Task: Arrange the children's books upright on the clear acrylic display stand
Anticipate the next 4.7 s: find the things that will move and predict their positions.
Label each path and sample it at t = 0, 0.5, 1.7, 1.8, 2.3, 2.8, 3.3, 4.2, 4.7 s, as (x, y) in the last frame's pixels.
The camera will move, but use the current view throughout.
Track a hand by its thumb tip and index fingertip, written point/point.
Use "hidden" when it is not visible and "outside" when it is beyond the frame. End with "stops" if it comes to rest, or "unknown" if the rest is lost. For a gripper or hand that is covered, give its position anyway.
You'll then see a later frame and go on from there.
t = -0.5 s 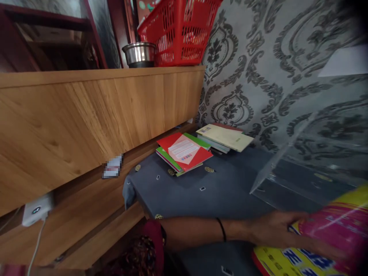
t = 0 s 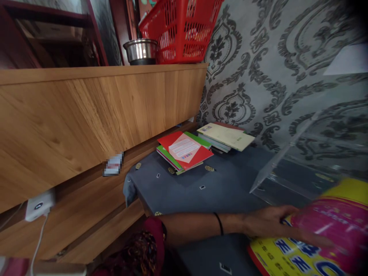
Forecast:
yellow children's workbook: (332, 247) (337, 257) (357, 275) (353, 274) (290, 256) (265, 259) (255, 249) (258, 249) (260, 250)

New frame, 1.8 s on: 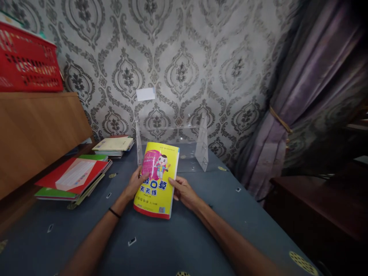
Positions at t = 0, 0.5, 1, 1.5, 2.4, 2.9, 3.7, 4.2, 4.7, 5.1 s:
yellow children's workbook: (157, 179) (145, 192) (144, 205) (145, 204) (146, 203) (147, 202) (145, 202) (145, 200) (148, 196) (153, 197)
left hand: (151, 172)/(149, 170) (142, 183)/(145, 177) (146, 193)/(147, 181) (150, 185)/(150, 178) (145, 188)/(147, 183) (140, 191)/(143, 184) (143, 196)/(144, 184) (137, 232)/(148, 205) (120, 211)/(142, 202) (128, 188)/(140, 180)
right hand: (167, 179)/(162, 182) (150, 201)/(143, 207) (143, 211)/(134, 235) (144, 216)/(133, 237) (165, 187)/(160, 180) (162, 198)/(161, 180) (172, 230)/(164, 197) (171, 220)/(165, 202) (172, 209)/(164, 199) (168, 192)/(163, 192)

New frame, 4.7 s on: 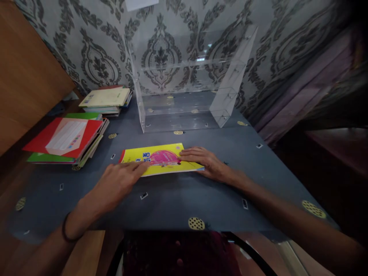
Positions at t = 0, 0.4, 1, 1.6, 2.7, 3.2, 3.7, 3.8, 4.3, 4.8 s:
yellow children's workbook: (158, 159) (164, 159) (164, 160) (163, 159) (160, 172) stops
left hand: (128, 176)/(152, 166) (133, 152)/(146, 142) (130, 153)/(140, 145) (134, 152)/(145, 141) (157, 183)/(160, 170) (158, 184)/(160, 170) (161, 183)/(162, 170) (168, 181)/(164, 168) (147, 173)/(141, 160) (135, 171)/(130, 159)
right hand: (187, 171)/(177, 160) (182, 155)/(175, 153) (181, 156)/(176, 148) (181, 140)/(176, 138) (180, 164)/(182, 165) (168, 163)/(160, 160) (180, 152)/(177, 147) (180, 152)/(177, 147) (179, 151)/(176, 147) (176, 156)/(171, 152)

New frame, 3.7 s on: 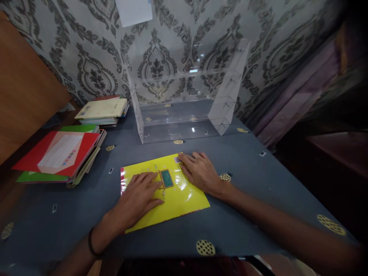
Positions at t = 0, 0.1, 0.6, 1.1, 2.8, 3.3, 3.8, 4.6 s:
yellow children's workbook: (162, 189) (164, 187) (164, 187) (163, 188) (159, 179) (163, 185) (162, 184) (159, 186)
left hand: (163, 200)/(164, 185) (171, 197)/(166, 183) (147, 189)/(141, 173) (134, 187)/(129, 173) (243, 213)/(250, 214) (206, 156)/(208, 156) (189, 156)/(191, 153) (147, 177)/(154, 173)
right hand: (182, 164)/(178, 158) (182, 164)/(178, 158) (181, 163)/(177, 158) (177, 169)/(172, 165) (157, 230)/(147, 210) (163, 232)/(147, 210) (160, 237)/(144, 210) (145, 249)/(127, 239)

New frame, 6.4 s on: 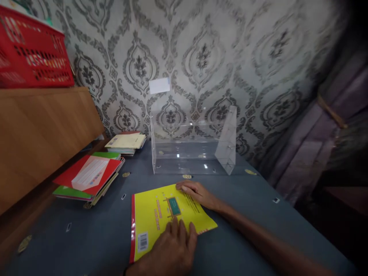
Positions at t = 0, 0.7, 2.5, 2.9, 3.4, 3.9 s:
yellow children's workbook: (167, 215) (157, 192) (175, 64) (176, 71) (174, 85) (172, 94)
left hand: (185, 241)/(192, 224) (149, 175)/(150, 181) (150, 63)/(151, 63) (153, 70)/(153, 70) (153, 82)/(153, 83) (154, 90)/(153, 90)
right hand: (182, 187)/(176, 191) (189, 177)/(185, 172) (192, 70)/(194, 59) (192, 75)/(194, 66) (188, 87)/(190, 81) (185, 94)/(187, 91)

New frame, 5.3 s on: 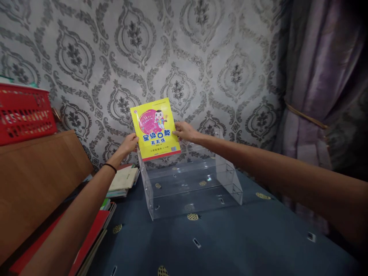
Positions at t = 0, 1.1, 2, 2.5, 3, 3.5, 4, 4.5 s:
cream-covered book: (124, 179) (124, 179) (124, 179) (124, 179) (124, 179) (124, 179) (97, 190) (96, 182)
left hand: (141, 139)/(141, 140) (141, 140)/(144, 140) (141, 141)/(142, 140) (138, 141)/(137, 143) (121, 168)/(124, 169) (114, 195)/(116, 188) (128, 189)/(124, 184) (107, 177)/(107, 178)
right hand: (170, 133)/(169, 131) (173, 135)/(169, 135) (174, 138)/(170, 135) (178, 135)/(173, 133) (184, 146)/(177, 140) (168, 275)/outside outside (160, 275)/outside

